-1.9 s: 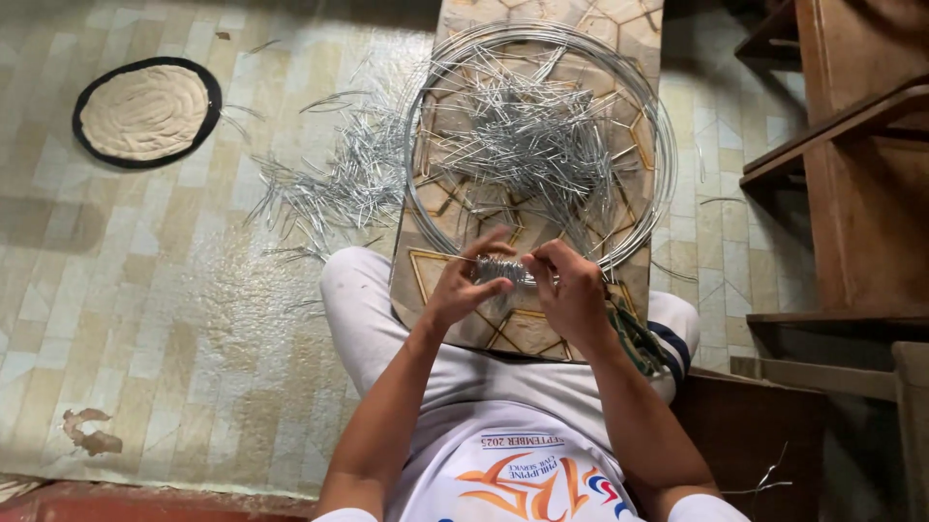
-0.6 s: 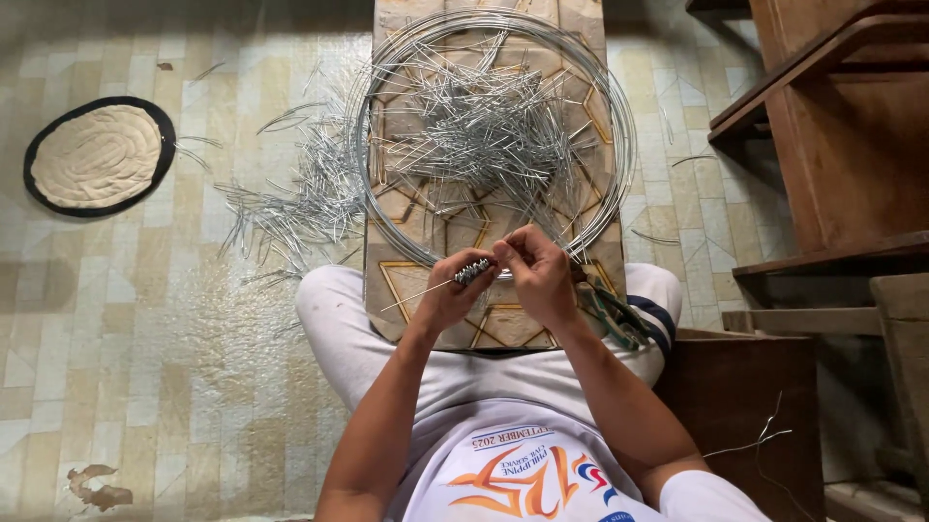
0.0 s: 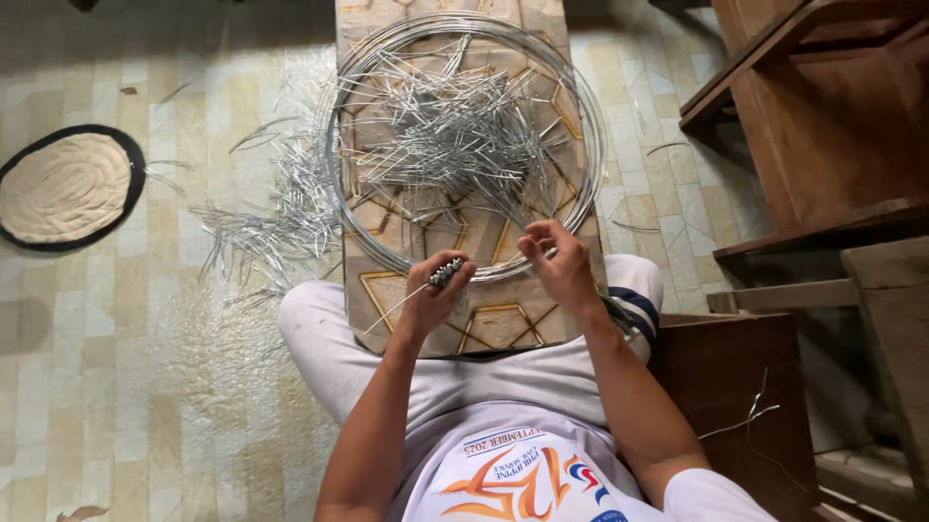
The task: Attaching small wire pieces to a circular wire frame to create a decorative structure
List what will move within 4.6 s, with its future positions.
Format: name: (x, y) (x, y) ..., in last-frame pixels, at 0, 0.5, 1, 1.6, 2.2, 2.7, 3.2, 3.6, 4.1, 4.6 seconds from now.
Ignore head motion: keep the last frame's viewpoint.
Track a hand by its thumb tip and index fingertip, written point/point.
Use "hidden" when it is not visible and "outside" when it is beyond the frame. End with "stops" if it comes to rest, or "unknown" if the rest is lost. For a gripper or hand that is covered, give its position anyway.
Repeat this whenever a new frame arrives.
small bunch of short wire pieces: hidden hidden (524, 175) (512, 199) (529, 205) (545, 214) (565, 189) (548, 185) (542, 186) (532, 254)
right hand: (516, 240)/(525, 232) (488, 244)/(482, 228) (520, 190)/(527, 176) (518, 217)/(516, 202) (541, 206)/(529, 190) (563, 192)/(552, 181) (597, 186)/(588, 173) (581, 183)/(570, 169) (572, 184)/(560, 175) (560, 244)/(551, 241)

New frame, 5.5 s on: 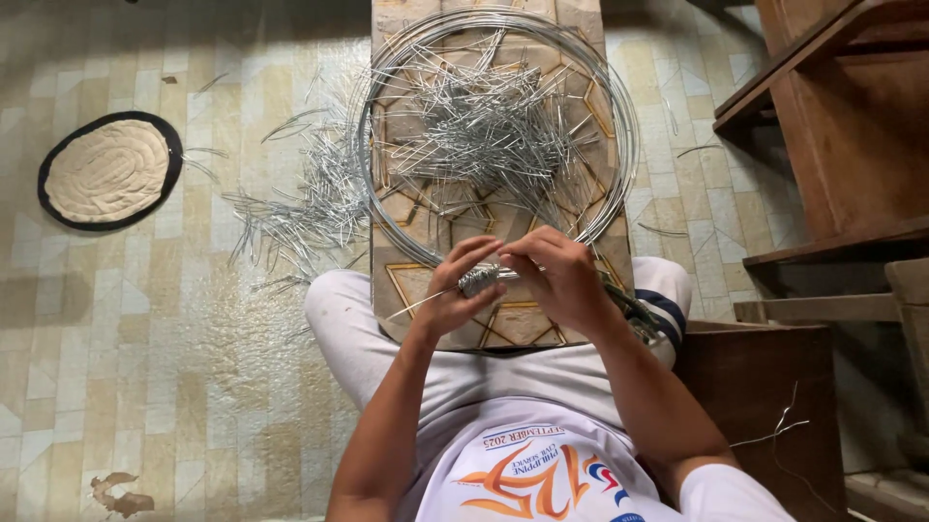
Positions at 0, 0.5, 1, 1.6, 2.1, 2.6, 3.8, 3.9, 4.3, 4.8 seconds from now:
curved wire strung with looped wire pieces: (478, 278) (479, 288) (477, 296) (446, 297) (450, 300) (457, 306) (466, 298) (466, 300) (466, 307) (453, 314)
small bunch of short wire pieces: (511, 261) (524, 258) (570, 245) (593, 263) (634, 249) (525, 243) (497, 265) (499, 268) (511, 279) (499, 263)
left hand: (505, 287)/(501, 249) (516, 318)/(510, 239) (510, 290)/(515, 284) (472, 288)/(477, 284) (475, 289)/(481, 285) (484, 297)/(490, 295) (494, 297)/(485, 260) (496, 299)/(491, 265) (500, 302)/(506, 290) (483, 304)/(489, 301)
right hand: (503, 258)/(500, 255) (513, 253)/(514, 257) (529, 240)/(524, 225) (594, 269)/(602, 266) (625, 242)/(634, 243) (516, 251)/(518, 232) (501, 273)/(498, 272) (501, 274)/(497, 275) (500, 278)/(496, 276) (487, 263)/(477, 263)

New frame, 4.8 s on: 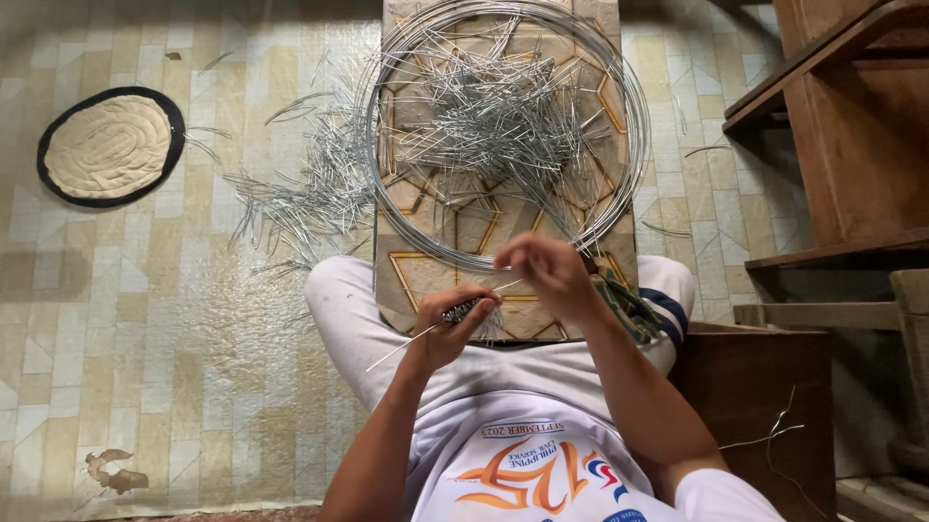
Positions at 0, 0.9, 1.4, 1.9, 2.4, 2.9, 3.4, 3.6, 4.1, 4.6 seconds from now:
curved wire strung with looped wire pieces: (462, 310) (432, 308) (445, 306) (445, 305) (441, 308) (443, 306) (447, 305) (448, 302) (456, 309) (460, 312)
small bunch of short wire pieces: (511, 261) (463, 239) (582, 232) (523, 247) (496, 244) (513, 269) (503, 277) stops
left hand: (492, 301)/(499, 299) (466, 287)/(471, 291) (476, 287)/(482, 292) (477, 288)/(483, 295) (473, 288)/(478, 292) (475, 287)/(478, 291) (479, 290)/(479, 289) (480, 295)/(463, 275) (488, 302)/(487, 290) (493, 307)/(491, 303)
right hand: (499, 261)/(488, 260) (467, 251)/(475, 252) (607, 216)/(603, 213) (515, 255)/(509, 237) (491, 253)/(481, 237) (490, 269)/(485, 257) (489, 274)/(479, 270) stops

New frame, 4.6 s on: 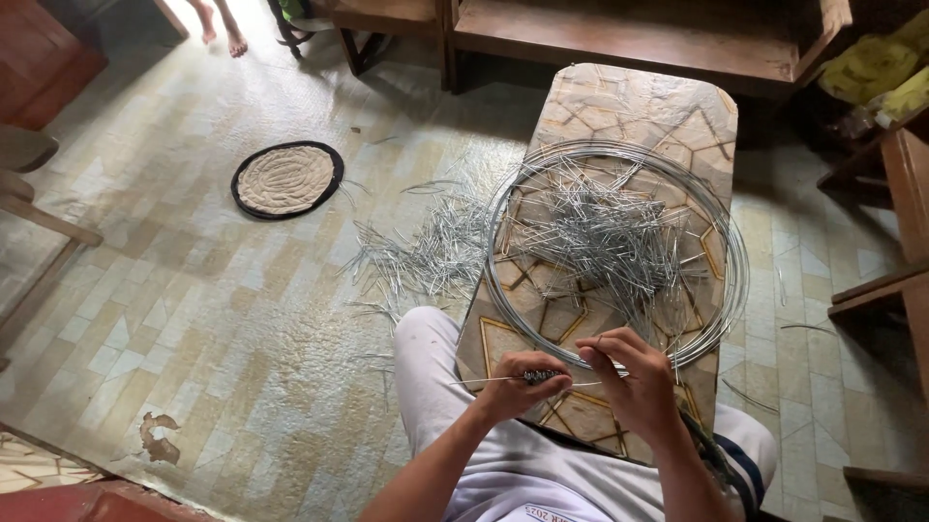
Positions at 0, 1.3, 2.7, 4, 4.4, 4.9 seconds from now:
small bunch of short wire pieces: (595, 352) (636, 304) (644, 322) (640, 298) (647, 290) (657, 294)
right hand: (584, 351)/(577, 345) (622, 307)/(633, 296) (632, 342)/(643, 337) (646, 315)/(649, 318) (649, 308)/(654, 309) (662, 295)/(669, 297)

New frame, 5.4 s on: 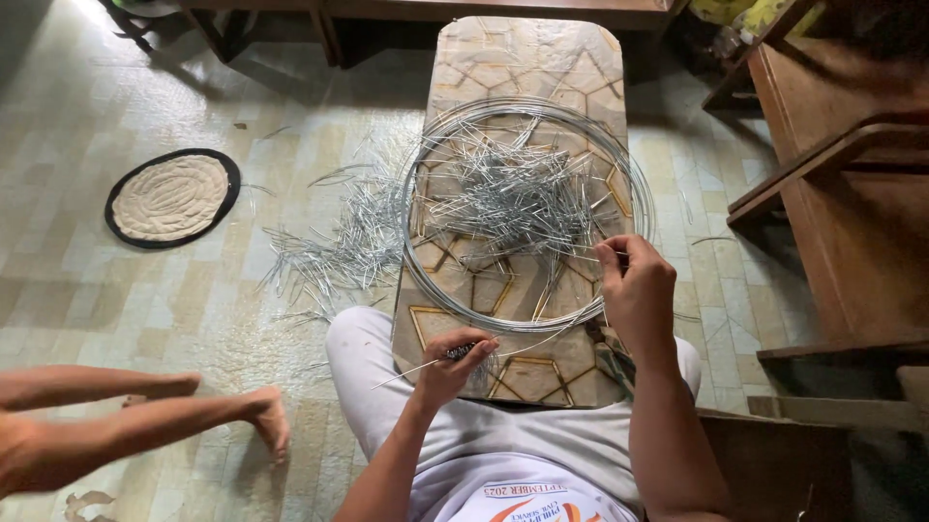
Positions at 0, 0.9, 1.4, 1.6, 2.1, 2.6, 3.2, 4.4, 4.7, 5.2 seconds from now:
curved wire strung with looped wire pieces: (460, 352) (461, 352) (459, 349) (459, 350) (460, 311) (462, 311) (460, 320) (479, 324) (475, 329) (471, 342)
small bunch of short wire pieces: (592, 258) (549, 279) (550, 270) (551, 280) (554, 283) (556, 273) (531, 322) (519, 319) (517, 315) (527, 321)
left hand: (492, 343)/(495, 345) (493, 340)/(496, 344) (491, 338)/(495, 341) (490, 337)/(494, 339) (499, 297)/(500, 301) (498, 298)/(499, 303) (493, 309)/(492, 308) (506, 340)/(502, 304) (491, 325)/(504, 308) (499, 337)/(510, 325)
right hand: (598, 245)/(604, 252) (565, 299)/(562, 297) (561, 264)/(559, 261) (560, 270)/(562, 261) (566, 288)/(561, 270) (558, 277)/(553, 257) (533, 328)/(526, 318) (502, 303)/(501, 305) (510, 309)/(508, 310) (503, 311)/(499, 315)

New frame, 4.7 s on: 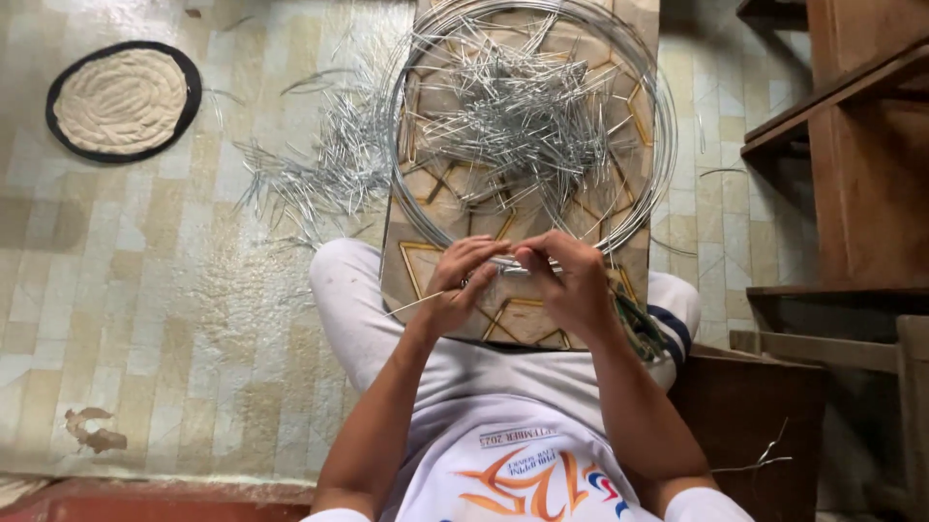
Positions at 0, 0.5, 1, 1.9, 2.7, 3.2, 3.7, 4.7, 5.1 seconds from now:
curved wire strung with looped wire pieces: (476, 276) (471, 290) (463, 269) (460, 261) (459, 260) (459, 255) (456, 252) (446, 263) (447, 264)
small bunch of short wire pieces: (525, 262) (538, 270) (510, 246) (508, 265) (511, 212) (539, 232) (561, 248) (567, 259) (565, 254)
left hand: (494, 271)/(509, 251) (502, 283)/(514, 270) (495, 257)/(505, 252) (481, 241)/(495, 246) (479, 248)/(493, 238) (479, 244)/(495, 241) (476, 239)/(494, 236) (473, 242)/(488, 244) (471, 240)/(489, 245)
right hand: (517, 255)/(515, 256) (510, 258)/(505, 262) (501, 238)/(495, 239) (515, 279)/(514, 264) (495, 227)/(496, 214) unknown

